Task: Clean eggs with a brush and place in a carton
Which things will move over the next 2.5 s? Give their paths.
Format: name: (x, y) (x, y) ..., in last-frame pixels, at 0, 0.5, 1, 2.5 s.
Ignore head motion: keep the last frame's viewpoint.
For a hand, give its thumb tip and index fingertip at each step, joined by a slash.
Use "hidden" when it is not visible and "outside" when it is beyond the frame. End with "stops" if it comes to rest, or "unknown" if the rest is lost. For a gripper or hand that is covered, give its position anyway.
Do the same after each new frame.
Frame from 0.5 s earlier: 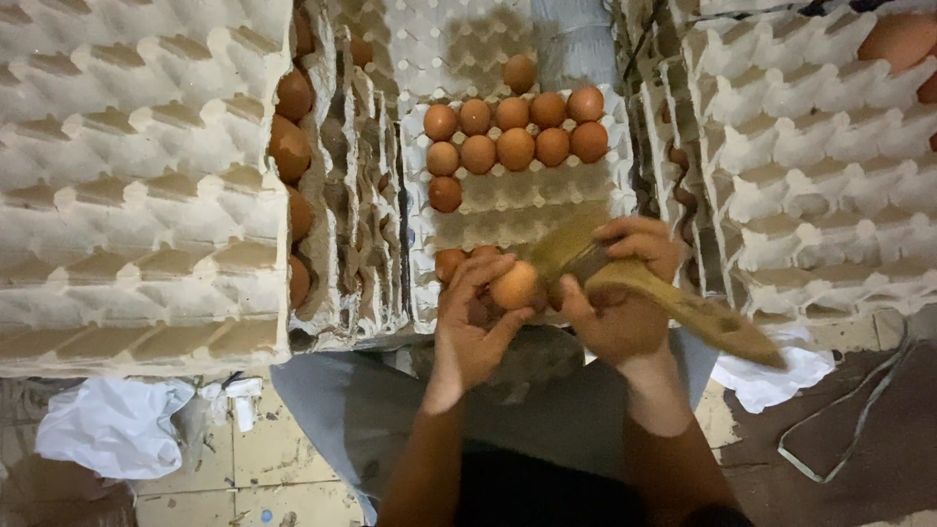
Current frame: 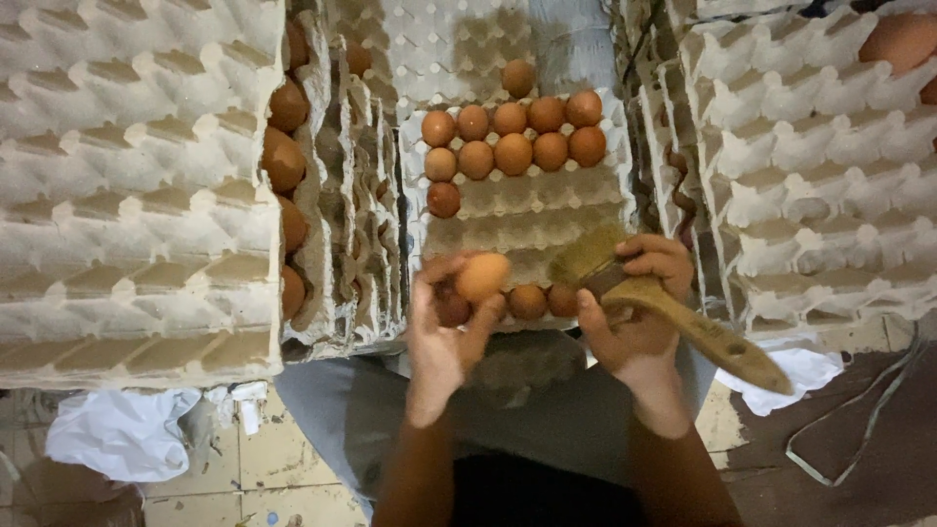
wooden-handled brush: (654, 300) (633, 326) (603, 369) (592, 394)
brown egg: (482, 275) (450, 234) stops
left hand: (500, 297)/(463, 262) (455, 245)/(434, 222) (461, 239)/(435, 216) (698, 141)/(695, 31)
right hand: (582, 283)/(633, 266) (564, 318)/(605, 298) (542, 377)/(568, 344) (548, 430)/(555, 388)

